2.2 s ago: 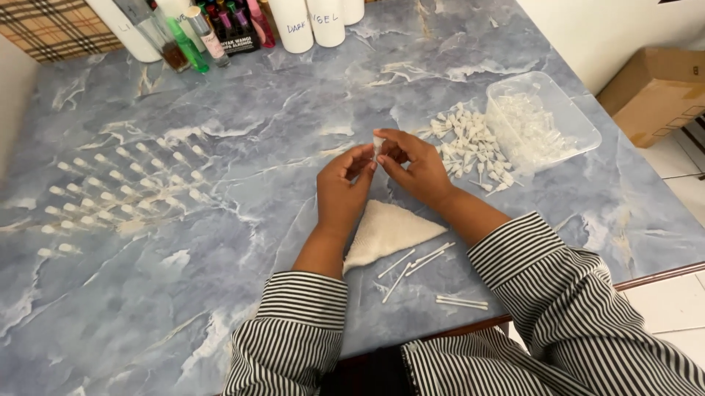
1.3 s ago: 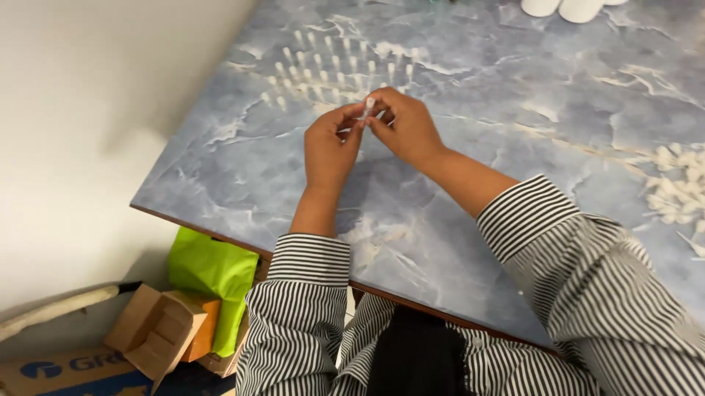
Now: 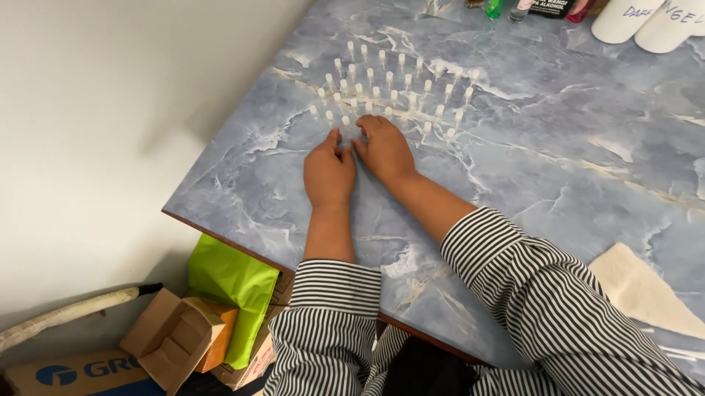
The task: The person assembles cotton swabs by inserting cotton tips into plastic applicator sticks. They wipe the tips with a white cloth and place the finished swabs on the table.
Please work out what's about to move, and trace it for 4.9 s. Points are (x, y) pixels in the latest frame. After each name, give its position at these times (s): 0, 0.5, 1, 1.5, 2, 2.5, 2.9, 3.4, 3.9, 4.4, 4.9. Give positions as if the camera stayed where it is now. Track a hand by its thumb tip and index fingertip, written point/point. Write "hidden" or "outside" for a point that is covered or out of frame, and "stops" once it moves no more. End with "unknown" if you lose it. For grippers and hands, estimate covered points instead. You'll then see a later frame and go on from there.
left hand: (346, 152)/(336, 133) (353, 147)/(357, 144) (629, 219)/(645, 183) (636, 239)/(641, 213) (635, 244)/(642, 214) (638, 247)/(646, 214) (643, 246)/(649, 213) (644, 244)/(649, 213) outside outside outside
right hand: (357, 144)/(360, 126) (452, 185)/(449, 167) (621, 237)/(625, 215) (614, 243)/(614, 228) (623, 244)/(623, 236) (624, 247)/(622, 237) (624, 247)/(622, 234) (625, 245)/(622, 233) outside outside outside

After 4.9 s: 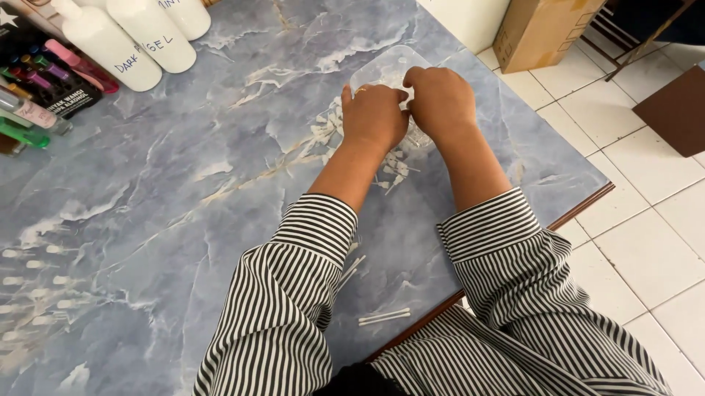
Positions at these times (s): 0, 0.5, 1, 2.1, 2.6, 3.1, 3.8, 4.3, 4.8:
small clear uncapped vial: hidden (373, 84) (279, 171) (257, 197) (252, 197) (254, 193) (233, 186) stops
white triangular cloth: (288, 281) (288, 281) (288, 281) (288, 281) (288, 281) (288, 281) (288, 281) (283, 283) (280, 235)
left hand: (407, 108)/(408, 99) (370, 90)/(375, 74) (278, 178)/(272, 161) (251, 202)/(243, 181) (253, 204)/(244, 187) (248, 201)/(249, 183) (230, 199)/(222, 182) stops
right hand: (416, 103)/(410, 85) (381, 90)/(378, 75) (288, 178)/(276, 157) (259, 204)/(242, 186) (260, 205)/(243, 186) (259, 203)/(246, 179) (259, 201)/(246, 172) (301, 285)/(287, 274) (269, 222)/(274, 219)

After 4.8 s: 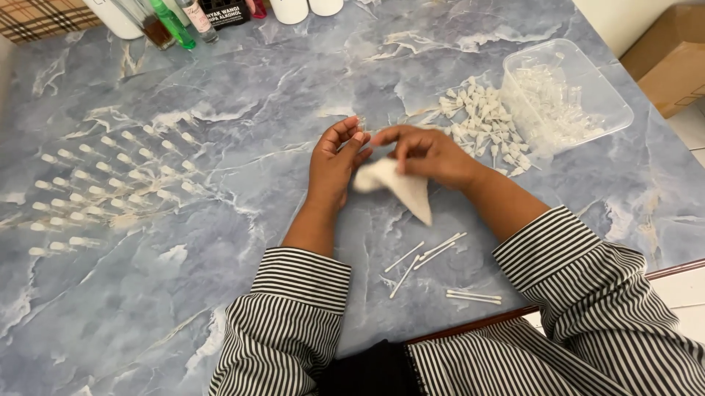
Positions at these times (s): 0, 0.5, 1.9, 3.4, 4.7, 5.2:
small clear uncapped vial: (362, 128) (371, 128) (376, 135) stops
white triangular cloth: (401, 185) (409, 136) (378, 162) stops
left hand: (361, 134)/(357, 120) (366, 138)/(362, 123) (376, 144)/(372, 131) stops
right hand: (395, 169)/(401, 168) (425, 119)/(425, 121) (387, 140)/(388, 140) (388, 135)/(389, 128) stops

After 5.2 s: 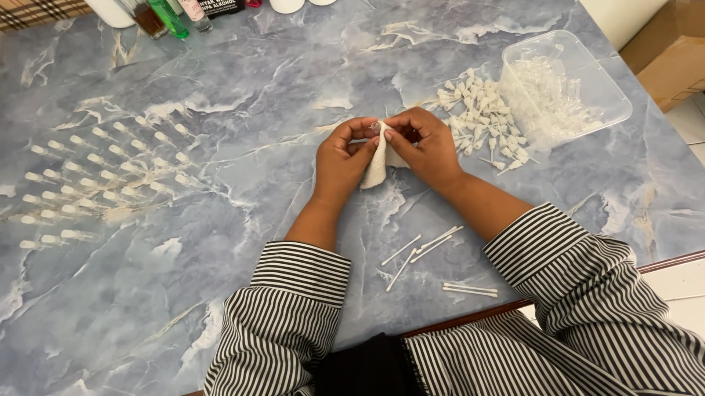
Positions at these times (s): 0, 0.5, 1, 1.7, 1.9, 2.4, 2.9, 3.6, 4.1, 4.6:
white triangular cloth: (380, 158) (380, 157) (379, 156) (378, 158) (377, 157) (380, 157) (380, 158) (383, 156) (383, 169) (387, 183)
left hand: (379, 140)/(374, 121) (376, 138)/(375, 126) (373, 135)/(374, 118) (375, 134)/(372, 121) (376, 134)/(374, 120) (378, 136)/(374, 120) (378, 138)/(378, 120) (378, 136)/(381, 120) (368, 131)/(368, 115) (373, 133)/(372, 120)
right hand: (386, 132)/(387, 124) (386, 133)/(388, 124) (385, 133)/(387, 124) (386, 133)/(386, 124) (384, 133)/(386, 124) (385, 130)/(385, 119) (384, 133)/(385, 124) (389, 128)/(389, 123) (381, 154)/(381, 143) (384, 257)/(377, 242)

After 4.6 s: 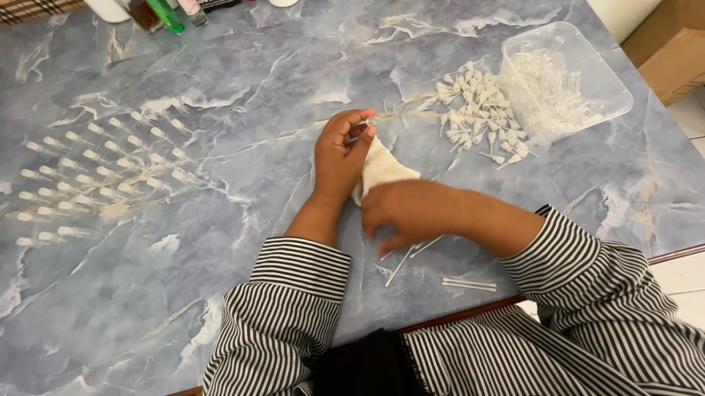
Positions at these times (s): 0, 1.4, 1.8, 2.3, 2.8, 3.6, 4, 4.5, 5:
small clear uncapped vial: (366, 122) (375, 127) (377, 134) (375, 133) (371, 129) stops
white cotton swab: (399, 266) (398, 126) (396, 130) (396, 130) (387, 123) stops
left hand: (370, 127)/(369, 114) (380, 134)/(382, 119) (388, 138)/(386, 124) (384, 137)/(385, 124) (377, 134)/(377, 117) (377, 137)/(376, 121) stops
right hand: (382, 252)/(374, 237) (396, 128)/(392, 127) (395, 132)/(389, 126) (401, 134)/(394, 117) (398, 118)/(400, 120) (399, 122)/(401, 126) (396, 121)/(396, 123) (405, 113)/(408, 119) (400, 118)/(402, 119)

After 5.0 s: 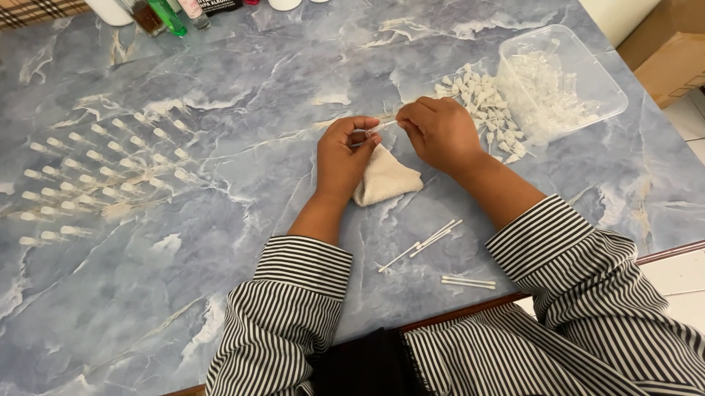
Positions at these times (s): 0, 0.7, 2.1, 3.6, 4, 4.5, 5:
small clear uncapped vial: (371, 130) (371, 132) (372, 131) (368, 129) (363, 130) (363, 128) (359, 116)
white triangular cloth: (386, 179) (386, 179) (386, 179) (386, 179) (386, 179) (368, 178) (381, 208)
white cotton swab: (390, 123) (389, 129) (390, 129) (390, 125) (391, 160) (379, 219) hidden
left hand: (377, 137)/(375, 123) (377, 137)/(376, 122) (378, 137)/(377, 123) (377, 135)/(375, 121) (370, 131)/(372, 112) (370, 129)/(372, 112) (358, 122)/(356, 105)
right hand: (401, 119)/(403, 120) (399, 123)/(401, 125) (403, 125)/(406, 129) (403, 120)/(405, 127) (389, 161)/(392, 161) (373, 189)/(382, 184) (376, 188)/(372, 187)

